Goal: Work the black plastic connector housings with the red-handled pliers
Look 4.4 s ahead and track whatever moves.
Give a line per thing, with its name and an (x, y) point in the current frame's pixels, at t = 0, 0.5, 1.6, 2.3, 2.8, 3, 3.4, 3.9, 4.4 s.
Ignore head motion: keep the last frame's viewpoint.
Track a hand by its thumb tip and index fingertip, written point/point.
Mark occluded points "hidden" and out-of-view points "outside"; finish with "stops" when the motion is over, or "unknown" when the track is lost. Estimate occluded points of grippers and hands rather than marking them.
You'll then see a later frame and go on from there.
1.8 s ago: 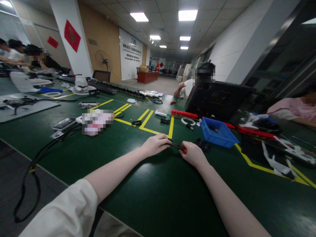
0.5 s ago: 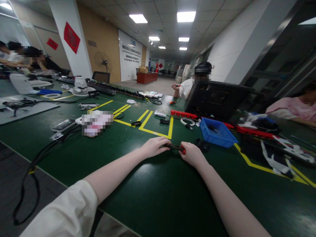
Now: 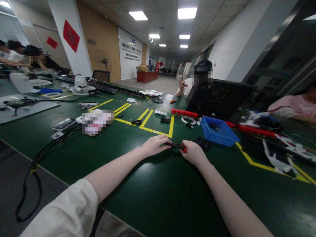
black plastic connector housing: (172, 145) (170, 145) (170, 149) (168, 147) (165, 144) (165, 144) (166, 143) (167, 145) (169, 149)
small metal pin: hidden hidden hidden (153, 159) (153, 159) (153, 158) (153, 158) (153, 156) (172, 149)
left hand: (170, 147)/(171, 145) (168, 148)/(171, 145) (167, 150)/(169, 150) (167, 146)/(169, 144) (161, 130)/(164, 134) (160, 131)/(163, 136) (164, 137)/(166, 139) (166, 145)/(166, 143) (166, 149)/(172, 144)
right hand: (182, 149)/(183, 149) (182, 148)/(184, 149) (173, 151)/(174, 149) (159, 159)/(154, 156) (155, 162)/(151, 157) (146, 162)/(144, 161) (145, 159)/(140, 159) (158, 153)/(155, 154) (175, 147)/(173, 146)

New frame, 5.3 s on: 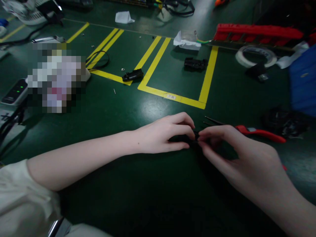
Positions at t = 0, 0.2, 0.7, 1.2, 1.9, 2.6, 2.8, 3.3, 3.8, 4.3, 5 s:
red-handled needle-nose pliers: (239, 130) (239, 130) (239, 130) (239, 130) (239, 130) (240, 135) (241, 137) (248, 155) (250, 169) (249, 173) (247, 174)
black plastic connector housing: (192, 139) (192, 139) (186, 136) (186, 137) (197, 143) (201, 143) (200, 142) (197, 141) (200, 143) stops
left hand: (189, 147)/(195, 144) (189, 147)/(194, 144) (189, 145)/(192, 139) (189, 146)/(191, 140) (189, 149)/(190, 141) (191, 147)/(201, 140) (190, 149)/(201, 143) (192, 154)/(199, 147) (203, 159)/(203, 147) (199, 155)/(201, 147) (199, 160)/(201, 151)
right hand: (205, 143)/(197, 137) (204, 144)/(197, 139) (195, 147)/(190, 142) (194, 146)/(190, 142) (239, 160)/(252, 128) (243, 151)/(258, 126) (247, 157)/(257, 131) (252, 175)/(260, 149) (256, 185)/(271, 163) (253, 188)/(266, 166) (246, 190)/(259, 164)

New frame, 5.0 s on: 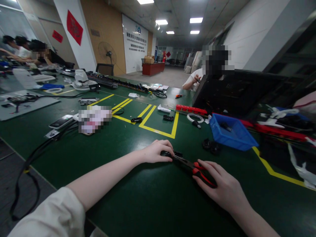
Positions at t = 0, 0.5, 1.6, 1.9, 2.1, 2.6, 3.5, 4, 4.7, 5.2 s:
left hand: (172, 161)/(173, 157) (173, 159)/(174, 157) (172, 160)/(174, 157) (173, 158)/(178, 155) (173, 158)/(179, 154) (172, 158)/(176, 156) (172, 158)/(180, 154) stops

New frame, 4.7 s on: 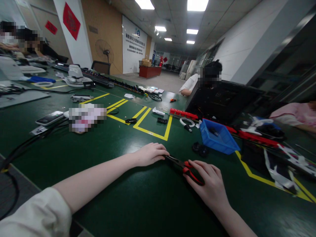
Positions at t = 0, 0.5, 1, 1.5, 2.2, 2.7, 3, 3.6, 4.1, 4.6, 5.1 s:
right hand: (188, 174)/(189, 161) (185, 174)/(185, 160) (185, 176)/(186, 168) (185, 176)/(185, 168) (185, 177)/(185, 167) stops

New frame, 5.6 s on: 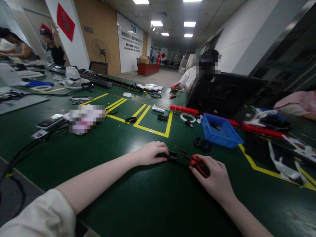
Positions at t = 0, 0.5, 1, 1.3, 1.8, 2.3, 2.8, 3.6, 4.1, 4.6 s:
red-handled needle-nose pliers: (194, 161) (192, 160) (191, 161) (190, 161) (192, 162) (191, 165) (192, 164) (194, 170) stops
black plastic connector housing: (169, 156) (170, 159) (172, 162) (171, 163) (169, 163) (169, 162) (168, 161) stops
left hand: (166, 161)/(168, 157) (169, 162)/(168, 158) (168, 161)/(171, 159) (167, 161)/(170, 160) (169, 167)/(168, 161) (168, 167)/(168, 159) (168, 168)/(170, 158) (171, 161)/(171, 162) (170, 164)/(168, 164) (169, 162)/(168, 158)
right hand: (192, 166)/(194, 156) (191, 166)/(193, 156) (191, 167)/(193, 156) (191, 168)/(193, 156) (193, 170)/(193, 156) (194, 171)/(191, 157) (195, 170)/(191, 159) (194, 177)/(193, 163) stops

